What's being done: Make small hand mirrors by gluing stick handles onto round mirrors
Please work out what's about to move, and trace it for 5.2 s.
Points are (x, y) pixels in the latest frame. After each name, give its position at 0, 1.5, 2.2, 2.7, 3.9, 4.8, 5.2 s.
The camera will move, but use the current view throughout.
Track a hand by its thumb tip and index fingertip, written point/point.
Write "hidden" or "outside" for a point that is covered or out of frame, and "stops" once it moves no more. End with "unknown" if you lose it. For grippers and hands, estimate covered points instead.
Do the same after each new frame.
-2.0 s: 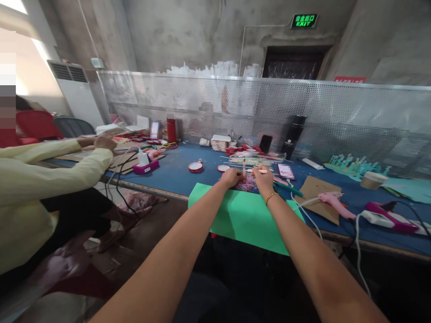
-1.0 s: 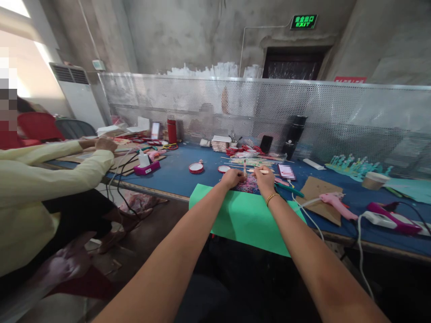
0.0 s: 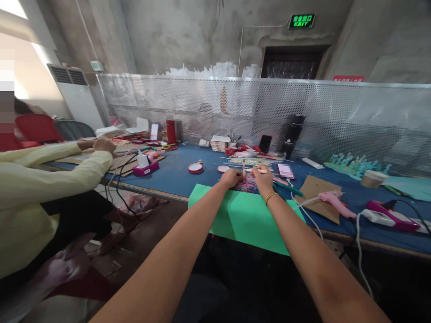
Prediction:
flat wooden craft stick: (244, 168) (244, 168) (244, 168) (244, 168) (245, 168) (250, 160) (247, 156)
peach-colored pen: (260, 170) (259, 171) (259, 171) (259, 171) (261, 170) (262, 155) (259, 153)
left hand: (246, 178)/(242, 181) (245, 179)/(242, 181) (245, 178)/(242, 181) (245, 179)/(242, 181) (246, 178)/(244, 180) (252, 166)/(250, 172) (251, 161)/(247, 168)
right hand: (253, 169)/(253, 172) (253, 170)/(252, 172) (253, 170)/(252, 173) (253, 170)/(252, 172) (256, 168)/(256, 171) (258, 150)/(257, 151) (254, 149)/(255, 150)

